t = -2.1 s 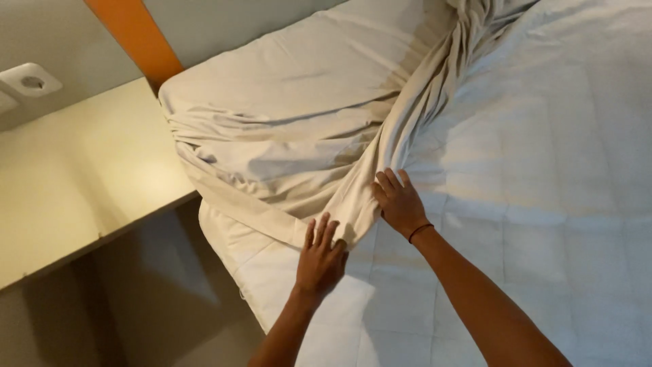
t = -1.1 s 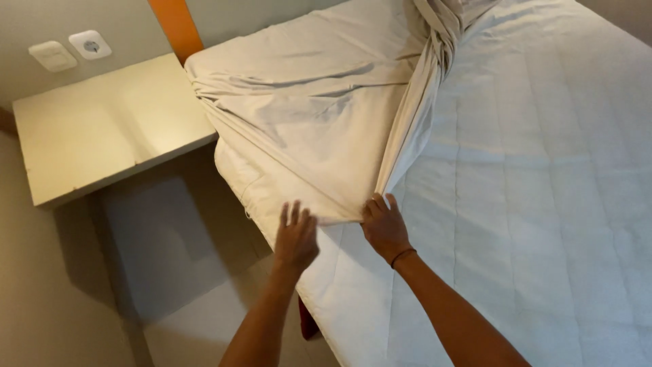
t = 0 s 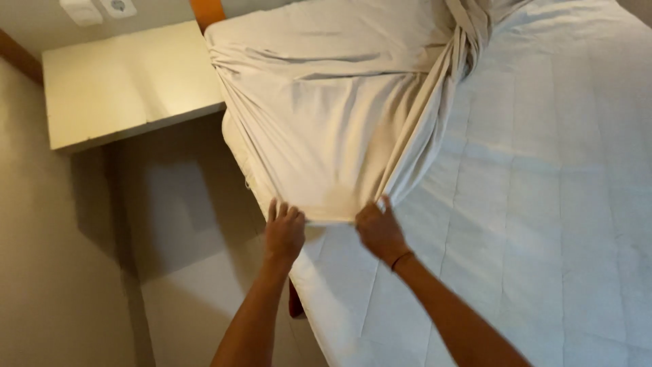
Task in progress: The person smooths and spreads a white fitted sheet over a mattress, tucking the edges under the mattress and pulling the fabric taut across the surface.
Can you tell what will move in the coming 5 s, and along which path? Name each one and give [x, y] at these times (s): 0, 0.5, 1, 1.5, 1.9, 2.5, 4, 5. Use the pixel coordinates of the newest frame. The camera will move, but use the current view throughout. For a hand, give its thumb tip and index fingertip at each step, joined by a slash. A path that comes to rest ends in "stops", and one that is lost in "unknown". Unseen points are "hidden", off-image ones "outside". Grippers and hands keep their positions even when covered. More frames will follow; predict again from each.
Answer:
white fitted sheet: [346, 92] [355, 106] [355, 106] [365, 127] [379, 158] [392, 177] [445, 205] [476, 264]
left hand: [299, 220]/[301, 219] [305, 251]/[304, 241] [333, 254]/[331, 258] [330, 256]/[330, 260] [389, 291]/[389, 260] [395, 296]/[393, 290] [449, 326]/[447, 291] outside
right hand: [359, 228]/[363, 224] [351, 251]/[349, 252] [391, 217]/[390, 212] [415, 251]/[415, 251] [410, 282]/[410, 278] [440, 269]/[433, 261] [495, 324]/[491, 298] [531, 362]/[537, 338]

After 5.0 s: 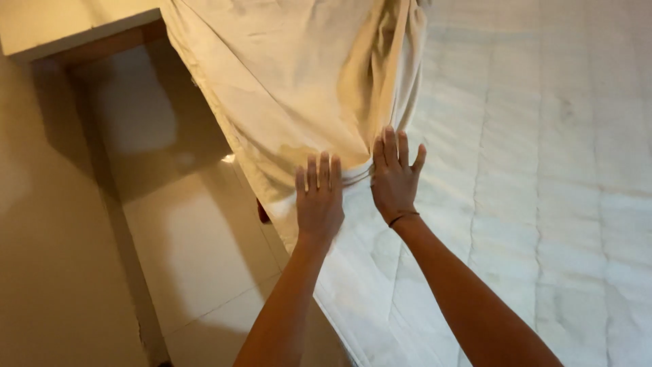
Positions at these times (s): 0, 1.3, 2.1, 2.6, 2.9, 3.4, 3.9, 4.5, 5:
white fitted sheet: [311, 61] [328, 79] [340, 124] [382, 159] [385, 165] [379, 174] [413, 180] [428, 235] [445, 241]
left hand: [332, 186]/[331, 159] [375, 233]/[365, 214] [391, 282]/[381, 260] [398, 326]/[387, 302] [429, 335]/[418, 308] outside/[406, 348] [462, 344]/[456, 323] [498, 350]/[461, 318] [460, 338]/[460, 292]
right hand: [381, 161]/[381, 136] [397, 201]/[384, 172] [421, 290]/[411, 266] [443, 281]/[436, 260] [454, 350]/[451, 319] [457, 311]/[453, 287] [489, 355]/[493, 329] [488, 304]/[478, 281] [495, 317]/[486, 306]

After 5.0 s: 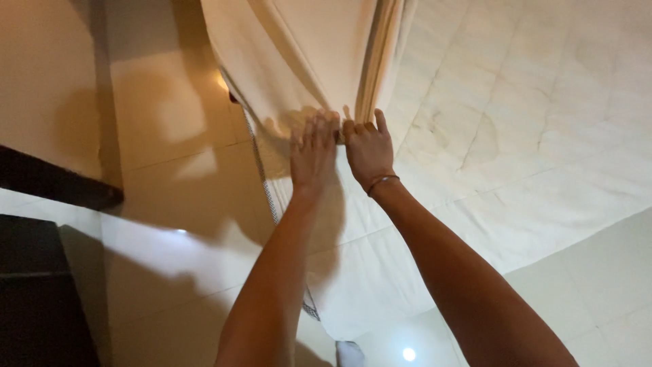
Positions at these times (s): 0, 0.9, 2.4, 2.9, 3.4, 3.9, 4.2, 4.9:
white fitted sheet: [316, 46] outside outside outside outside outside outside outside
left hand: [327, 157]/[331, 111] [336, 132]/[332, 112] [333, 124]/[328, 89] [337, 128]/[323, 98] [310, 107]/[297, 89] [328, 95]/[322, 82] [371, 119]/[362, 49] [357, 98]/[369, 77]
right hand: [352, 133]/[349, 127] [365, 129]/[368, 96] [387, 140]/[389, 93] [395, 85]/[396, 62] [381, 119]/[438, 69] [401, 62]/[403, 34] [408, 82]/[405, 56] [373, 82]/[405, 29]

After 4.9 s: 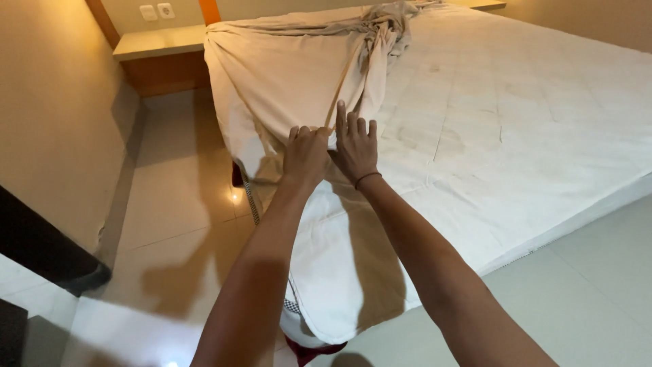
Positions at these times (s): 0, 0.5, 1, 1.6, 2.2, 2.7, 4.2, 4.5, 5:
white fitted sheet: [311, 66] [309, 65] [309, 66] [309, 66] [307, 77] [308, 81] [308, 56] stops
left hand: [321, 147]/[328, 133] [333, 169]/[329, 128] [329, 133]/[328, 128] [333, 156]/[325, 127] [340, 187]/[334, 146] [333, 179]/[331, 174] [403, 120]/[386, 71] [501, 76]/[484, 32] [629, 33]/[607, 7]
right hand: [333, 141]/[345, 99] [364, 140]/[357, 119] [355, 159]/[346, 121] [343, 141]/[337, 114] [350, 167]/[342, 151] [367, 192]/[362, 168] [493, 110]/[499, 64] [557, 78]/[567, 46] outside

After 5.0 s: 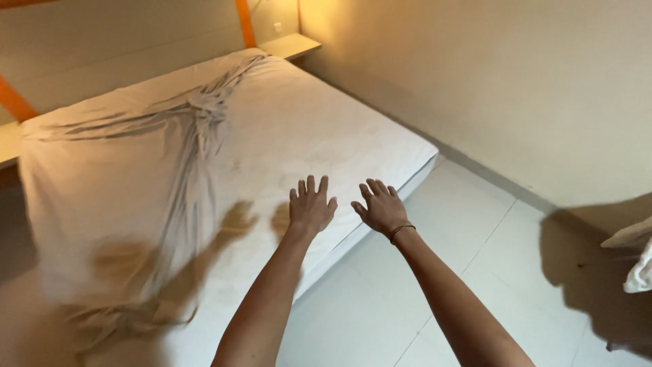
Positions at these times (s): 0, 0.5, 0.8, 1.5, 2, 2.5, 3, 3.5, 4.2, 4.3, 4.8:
left hand: [333, 198]/[322, 174] [403, 119]/[395, 104] [427, 96]/[418, 81] [383, 48]/[372, 34] [372, 35]/[361, 27] [363, 31]/[353, 25] [342, 19]/[331, 12] [309, 11]/[297, 6] [269, 4]/[260, 0] [262, 5]/[254, 1] [247, 17]/[239, 12]
right hand: [354, 202]/[363, 183] [416, 122]/[422, 111] [440, 91]/[445, 80] [393, 50]/[393, 37] [385, 26]/[382, 18] [382, 23]/[376, 16] [355, 7]/outside outside outside outside [255, 13]/[249, 7]

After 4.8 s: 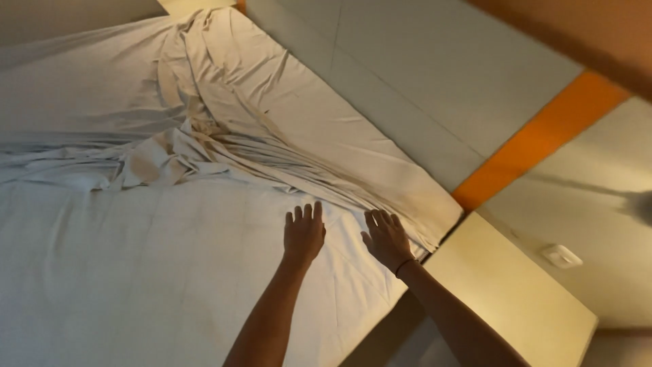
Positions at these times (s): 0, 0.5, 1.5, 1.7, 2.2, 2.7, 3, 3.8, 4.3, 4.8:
white fitted sheet: [188, 117] [188, 117] [244, 145] [247, 160] [277, 170] [267, 166] [242, 158] [223, 153] [215, 157] [208, 171]
left hand: [321, 223]/[316, 201] [313, 186]/[313, 168] [301, 186]/[299, 177] [293, 211]/[291, 201] [277, 225]/[278, 216] [287, 220]/[282, 210] [252, 197]/[252, 194] [216, 193]/[207, 170] [223, 197]/[214, 185] [257, 222]/[247, 201]
right hand: [362, 236]/[366, 214] [339, 197]/[347, 173] [327, 201]/[326, 182] [324, 221]/[317, 200] [312, 226]/[304, 212] [305, 209]/[301, 196] [299, 223]/[291, 207] [235, 205]/[239, 170] [253, 208]/[240, 186] [274, 238]/[267, 221]

